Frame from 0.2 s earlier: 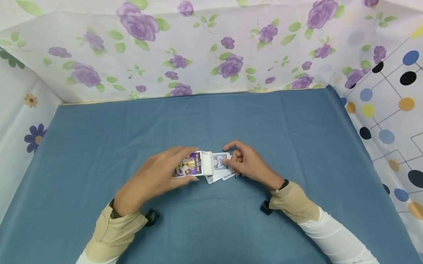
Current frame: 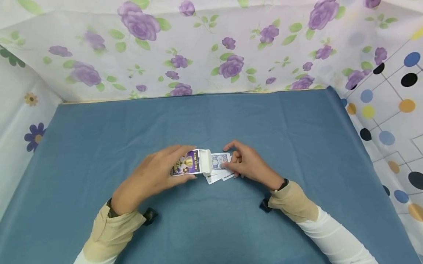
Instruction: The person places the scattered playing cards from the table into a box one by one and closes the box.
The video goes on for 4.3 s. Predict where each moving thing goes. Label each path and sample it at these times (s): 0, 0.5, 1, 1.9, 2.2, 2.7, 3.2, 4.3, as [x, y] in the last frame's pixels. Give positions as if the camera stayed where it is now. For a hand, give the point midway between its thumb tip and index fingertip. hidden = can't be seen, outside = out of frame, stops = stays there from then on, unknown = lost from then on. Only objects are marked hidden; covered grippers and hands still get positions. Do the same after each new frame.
blue-backed playing card: [219, 161] [217, 161] [220, 168] [227, 161] [228, 157] [227, 146] [228, 140] [215, 160]
right hand: [220, 158] [219, 159] [222, 163] [230, 156] [230, 152] [233, 148] [237, 147] [220, 162]

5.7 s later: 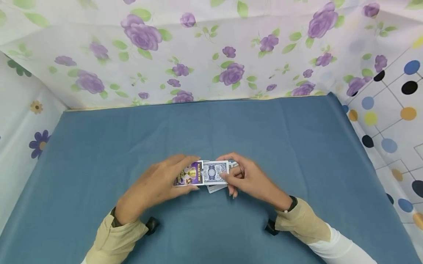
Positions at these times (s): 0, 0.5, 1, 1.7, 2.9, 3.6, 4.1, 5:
purple playing card box: [189, 173] [192, 177] [194, 179] [198, 182] [198, 182] [194, 178] [191, 175] [189, 174]
blue-backed playing card: [213, 172] [210, 177] [212, 178] [216, 180] [213, 182] hidden hidden hidden
left hand: [197, 172] [200, 176] [202, 178] [205, 182] [204, 181] [201, 178] [197, 175] [196, 173]
right hand: [216, 167] [213, 171] [212, 172] [210, 175] [210, 176] [221, 161] [225, 164] [229, 170]

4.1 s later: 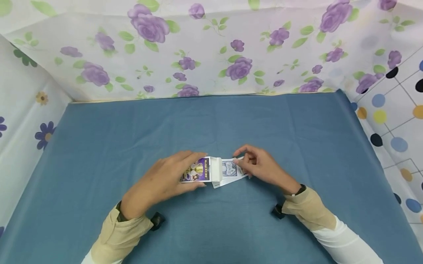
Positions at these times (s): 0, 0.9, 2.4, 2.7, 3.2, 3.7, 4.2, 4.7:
blue-backed playing card: [227, 168] [228, 167] [235, 149] [232, 155] [225, 166] [223, 167] [223, 168] [219, 174]
right hand: [231, 160] [234, 166] [244, 144] [240, 150] [232, 158] [230, 159] [228, 160] [223, 166]

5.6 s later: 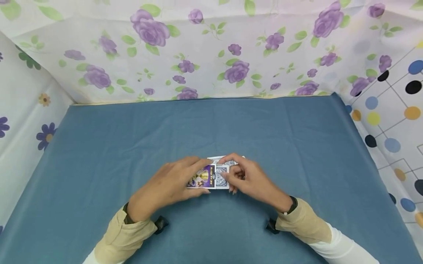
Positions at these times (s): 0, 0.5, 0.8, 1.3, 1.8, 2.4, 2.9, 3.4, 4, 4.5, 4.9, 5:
purple playing card box: [202, 177] [204, 179] [205, 180] [206, 181] [197, 171] [193, 168] stops
blue-backed playing card: [219, 160] [219, 160] [219, 160] [219, 160] [219, 160] [224, 166] [227, 166] [225, 164] [231, 147] [230, 153] [224, 162] [223, 165]
left hand: [208, 176] [211, 179] [212, 180] [213, 180] [203, 171] [199, 167] stops
right hand: [217, 169] [215, 172] [214, 174] [213, 175] [222, 160] [227, 162] [229, 164] [232, 162] [237, 148] [237, 151] [231, 158] [229, 159]

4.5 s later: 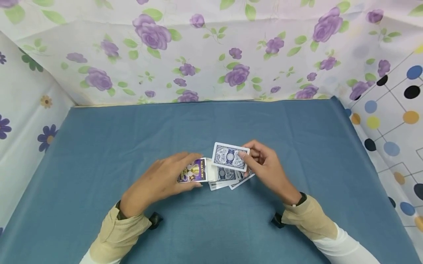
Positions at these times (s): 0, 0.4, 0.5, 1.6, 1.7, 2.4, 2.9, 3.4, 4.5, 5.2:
purple playing card box: [192, 171] [192, 170] [192, 170] [196, 174] [197, 175] [195, 173] [197, 175] [199, 178] [204, 183] [207, 185]
blue-backed playing card: [230, 157] [225, 165] [224, 167] [221, 175] [220, 176] [218, 173] [217, 176] [219, 179] [220, 184] hidden
left hand: [200, 170] [199, 169] [198, 169] [203, 174] [203, 175] [202, 173] [204, 176] [206, 178] [211, 183] [213, 184]
right hand: [237, 154] [231, 161] [229, 162] [225, 169] [224, 170] [229, 168] [227, 174] [225, 177] [218, 176] [215, 178]

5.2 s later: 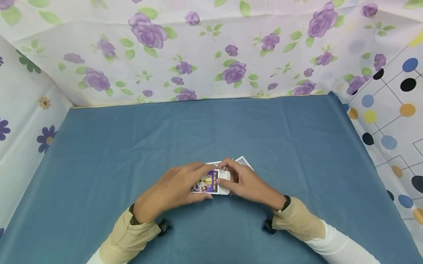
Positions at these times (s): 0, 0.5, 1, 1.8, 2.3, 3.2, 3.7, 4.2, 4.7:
purple playing card box: [206, 182] [194, 170] [189, 167] [186, 165] [187, 165] [187, 166] stops
blue-backed playing card: hidden [224, 169] [223, 169] [224, 170] [226, 168] [233, 150] [228, 156] [222, 163] [221, 166]
left hand: [211, 180] [201, 170] [197, 167] [194, 164] [193, 165] [194, 166] stops
right hand: [214, 175] [222, 162] [224, 166] [228, 167] [231, 165] [237, 147] [232, 152] [227, 159] [225, 161]

